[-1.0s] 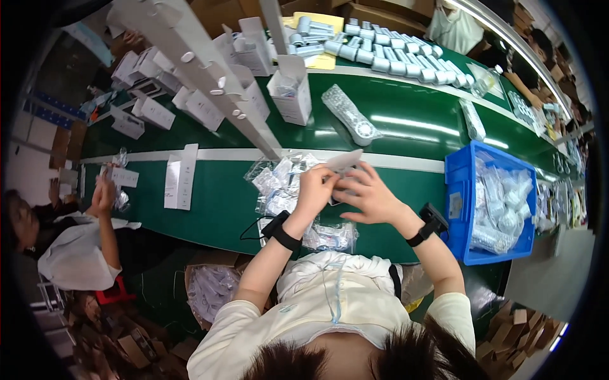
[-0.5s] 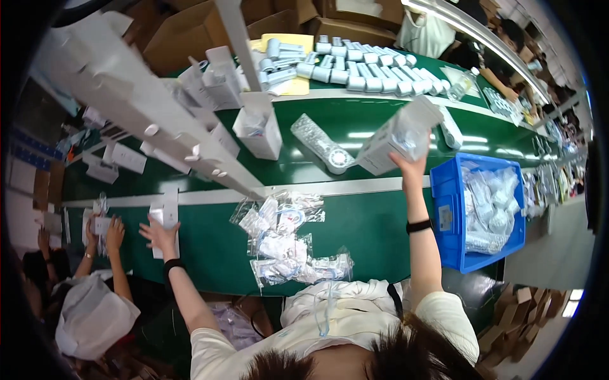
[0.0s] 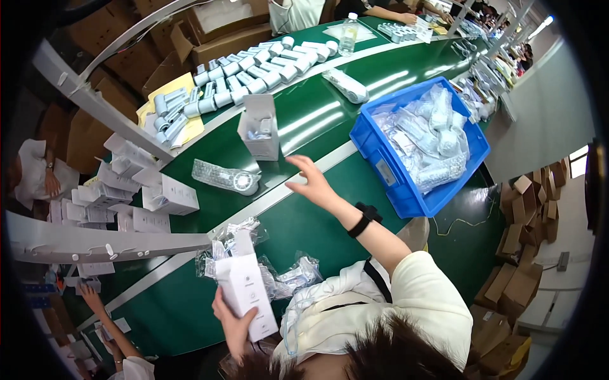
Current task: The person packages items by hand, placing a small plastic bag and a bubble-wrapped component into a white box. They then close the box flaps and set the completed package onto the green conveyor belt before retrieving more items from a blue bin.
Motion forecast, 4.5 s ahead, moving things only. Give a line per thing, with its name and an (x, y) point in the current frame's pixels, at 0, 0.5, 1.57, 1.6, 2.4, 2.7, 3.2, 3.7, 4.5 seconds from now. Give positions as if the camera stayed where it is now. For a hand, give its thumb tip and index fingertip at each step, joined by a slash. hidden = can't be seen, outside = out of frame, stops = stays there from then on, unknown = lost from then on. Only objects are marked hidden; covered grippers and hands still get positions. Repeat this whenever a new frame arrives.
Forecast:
white cardboard box: (245, 288) (258, 251) stops
bubble-wrapped component: hidden (406, 129) (342, 191) stops
bunch of bubble-wrapped components: (436, 119) (436, 119) (433, 123) (434, 123) (438, 111) (460, 102) (455, 115) (298, 221) (306, 250)
bubble-wrapped component: hidden hidden hidden hidden hidden hidden hidden (271, 202) (285, 215)
left hand: (254, 310)/(218, 288) (318, 222)/(292, 196) (349, 178)/(334, 151) (372, 162)/(356, 137) (440, 117)/(417, 108) (462, 122)/(438, 101) (455, 139)/(424, 109) (310, 240)/(274, 233) (252, 265)/(239, 258)
right hand: (289, 185)/(290, 156) (409, 137)/(412, 119) (437, 115)/(443, 117) (437, 114)/(442, 118) (440, 118)/(437, 118) (462, 125)/(458, 116) (459, 137)/(455, 125) (313, 235)/(308, 221) (300, 230)/(297, 212)

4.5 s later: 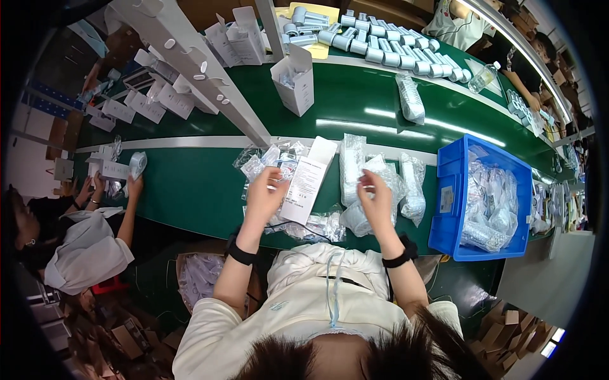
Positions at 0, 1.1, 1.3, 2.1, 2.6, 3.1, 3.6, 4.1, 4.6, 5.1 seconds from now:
white cardboard box: (307, 182) (313, 161) (322, 174) (313, 168) (313, 172) (313, 166) (317, 70) (309, 74) stops
bubble-wrapped component: (352, 166) (384, 154) (344, 140) (311, 173) (313, 179) (315, 170) (318, 69) hidden hidden hidden
small plastic accessory bag: (351, 166) (351, 166) (350, 167) (346, 169) (337, 169) (314, 165) hidden hidden hidden hidden
bubble-wrapped component: (482, 237) (482, 237) (482, 237) (482, 237) (482, 237) (482, 237) (482, 237) (482, 237) (460, 234) (407, 170)
left hand: (295, 186)/(287, 172) (319, 185)/(298, 155) (326, 187)/(303, 160) (317, 188)/(300, 165) (303, 174)/(298, 173) (303, 165)/(300, 165) (247, 172)/(242, 164) (335, 207)/(329, 177) (342, 186)/(331, 162) (353, 186)/(351, 163)
right hand: (355, 187)/(363, 171) (390, 141)/(403, 125) (354, 134)/(378, 120) (356, 156)/(355, 141) (356, 172)/(355, 168) (325, 183)/(330, 140) (308, 85)/(336, 60) (397, 189)/(405, 171) (471, 236)/(474, 222) (419, 196)/(441, 175)

